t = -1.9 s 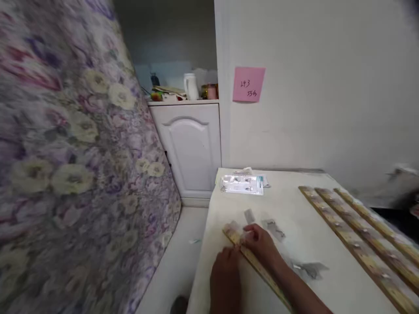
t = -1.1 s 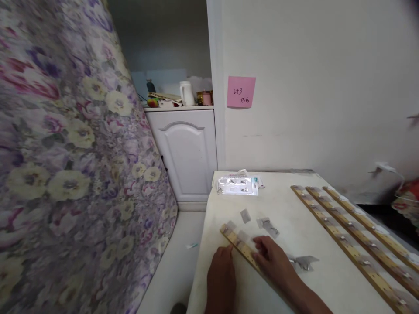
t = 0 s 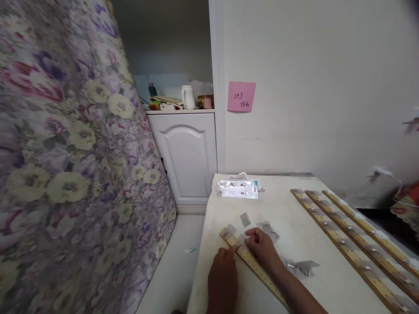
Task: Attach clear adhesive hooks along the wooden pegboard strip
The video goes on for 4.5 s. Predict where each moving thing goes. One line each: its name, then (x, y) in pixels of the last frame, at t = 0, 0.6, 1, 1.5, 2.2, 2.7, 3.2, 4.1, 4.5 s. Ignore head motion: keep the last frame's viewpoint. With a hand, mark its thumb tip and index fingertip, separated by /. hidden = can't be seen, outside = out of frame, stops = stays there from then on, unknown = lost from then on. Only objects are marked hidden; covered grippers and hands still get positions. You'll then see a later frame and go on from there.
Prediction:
wooden pegboard strip: (255, 266) (255, 266) (255, 266) (255, 266) (255, 267) (256, 266) (252, 259) (259, 264) (250, 253)
clear adhesive hook: (241, 240) (241, 241) (240, 240) (240, 239) (240, 240) (235, 229) stops
left hand: (231, 261)/(236, 248) (231, 260)/(236, 249) (231, 259)/(236, 249) (232, 259)/(237, 250) (233, 260)/(237, 248) (228, 257)/(230, 244) (226, 257)/(228, 247) (229, 237)/(229, 245) (228, 240)/(230, 248)
right hand: (248, 241)/(246, 237) (249, 241)/(246, 237) (243, 240)/(241, 234) (242, 241)/(242, 236) (242, 240)/(242, 233) (277, 296)/(267, 272) (273, 284)/(263, 265) (294, 246)/(290, 249) (249, 220)/(250, 220)

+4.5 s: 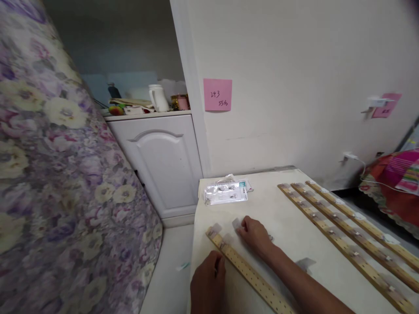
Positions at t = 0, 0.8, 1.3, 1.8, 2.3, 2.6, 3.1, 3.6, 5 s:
wooden pegboard strip: (247, 270) (247, 278) (250, 278) (250, 279) (246, 273) (241, 267) (244, 267) stops
clear adhesive hook: (237, 225) (239, 253) (240, 251) (240, 253) (237, 255) stops
left hand: (222, 260)/(225, 268) (233, 260)/(235, 272) (238, 260)/(238, 268) (236, 264)/(237, 277) (232, 265)/(234, 277) (232, 265)/(234, 276) stops
right hand: (242, 229)/(243, 229) (251, 252)/(245, 256) (245, 252)/(245, 244) (242, 255)/(241, 251) stops

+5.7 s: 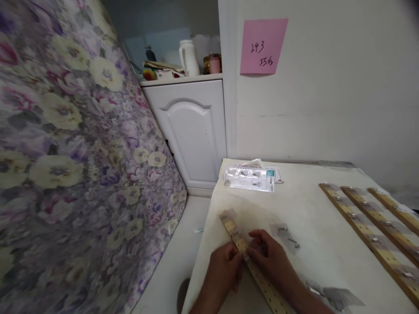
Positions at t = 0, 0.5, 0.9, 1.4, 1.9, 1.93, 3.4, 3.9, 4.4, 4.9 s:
wooden pegboard strip: (254, 266) (256, 269) (255, 270) (257, 273) (258, 274) (259, 275) (265, 283) stops
clear adhesive hook: (293, 243) (293, 243) (292, 242) (291, 240) (290, 247) (287, 249) (267, 274) (269, 276) (271, 281) (271, 282)
left hand: (242, 254)/(239, 264) (240, 249)/(241, 263) (236, 249)/(237, 262) (240, 256)/(241, 272) (253, 269)/(251, 287) (254, 270)/(253, 285) (263, 288)/(263, 306) (262, 289)/(263, 308) (265, 293)/(267, 313) (265, 293)/(266, 313)
right hand: (252, 250)/(251, 238) (261, 246)/(259, 238) (273, 243)/(270, 234) (298, 247)/(295, 237) (298, 257)/(299, 264) (296, 260)/(297, 268) (271, 276)/(268, 263) (274, 272)/(270, 266) (278, 278)/(273, 271) (278, 278)/(274, 271)

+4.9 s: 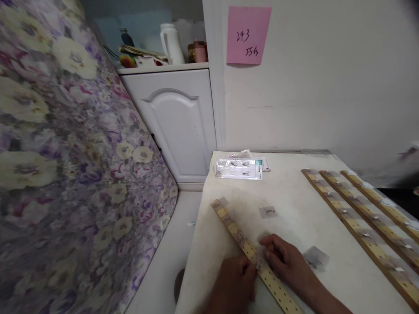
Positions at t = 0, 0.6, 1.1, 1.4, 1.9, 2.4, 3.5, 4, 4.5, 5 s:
wooden pegboard strip: (256, 259) (256, 258) (256, 259) (256, 259) (256, 259) (256, 259) (255, 259) (255, 260) (252, 257) (246, 240)
clear adhesive hook: (260, 257) (260, 257) (260, 257) (259, 255) (258, 255) (258, 255) (257, 254) (247, 228) stops
left hand: (254, 267)/(256, 284) (255, 267)/(257, 283) (254, 265)/(256, 283) (255, 267)/(256, 282) (256, 265)/(255, 282) (255, 266)/(255, 282) (254, 268)/(255, 284) (250, 272)/(251, 285) (248, 273)/(247, 285) (245, 271)/(245, 282)
right hand: (266, 253)/(262, 248) (266, 252)/(262, 248) (267, 252)/(262, 248) (263, 252)/(261, 249) (261, 257)/(261, 249) (261, 259)/(261, 250) (264, 255)/(259, 242) (291, 301)/(296, 301) (287, 309)/(287, 298) (265, 273)/(267, 270)

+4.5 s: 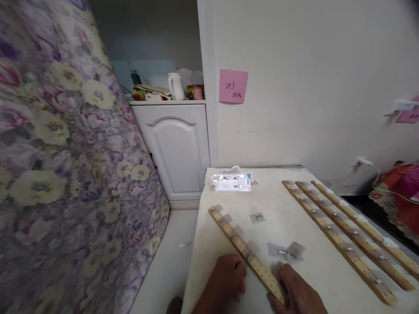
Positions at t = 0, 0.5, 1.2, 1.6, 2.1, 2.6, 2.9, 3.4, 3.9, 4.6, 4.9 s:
wooden pegboard strip: (247, 255) (242, 241) (243, 241) (243, 241) (243, 243) (245, 246) (246, 247) stops
clear adhesive hook: (257, 217) (257, 217) (257, 218) (257, 221) (252, 249) stops
left hand: (245, 267)/(245, 278) (243, 266)/(243, 276) (240, 260)/(240, 268) (243, 252)/(244, 262) (251, 248)/(252, 259) (250, 252)/(249, 260) (251, 254)/(251, 261) (247, 260)/(244, 253) (248, 255)/(248, 258) (250, 250)/(249, 257) (249, 251)/(249, 258)
right hand: (279, 295)/(278, 286) (259, 268)/(261, 264) (268, 218)/(264, 215) (265, 220)/(263, 222) (256, 248)/(251, 255) (265, 249)/(258, 240) (259, 248)/(258, 247) (258, 243)/(256, 241) (261, 245)/(257, 243) stops

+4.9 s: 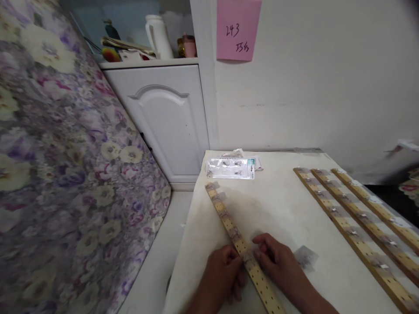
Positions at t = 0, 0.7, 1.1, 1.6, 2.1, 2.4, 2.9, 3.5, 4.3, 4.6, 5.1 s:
wooden pegboard strip: (243, 250) (243, 251) (243, 251) (243, 250) (243, 253) (245, 255) (248, 260) (248, 268) (250, 269) stops
clear adhesive hook: hidden hidden hidden hidden hidden hidden (280, 255) (273, 262) (267, 298) (274, 294) (271, 292)
left hand: (244, 257)/(243, 265) (244, 257)/(242, 265) (243, 257)/(242, 265) (243, 259)/(242, 264) (244, 259)/(241, 266) (243, 258)/(240, 266) (237, 260)/(234, 270) (259, 293)/(257, 290) (269, 295)/(267, 313) (263, 294)/(264, 313) (271, 300)/(266, 313)
right hand: (258, 253)/(255, 246) (254, 254)/(253, 247) (252, 254)/(255, 249) (253, 254)/(255, 249) (253, 255)/(252, 244) (276, 239)/(271, 232) (295, 264)/(292, 257) (291, 272)/(287, 275) (266, 306)/(266, 295) (276, 282)/(275, 275) (270, 281)/(275, 285)

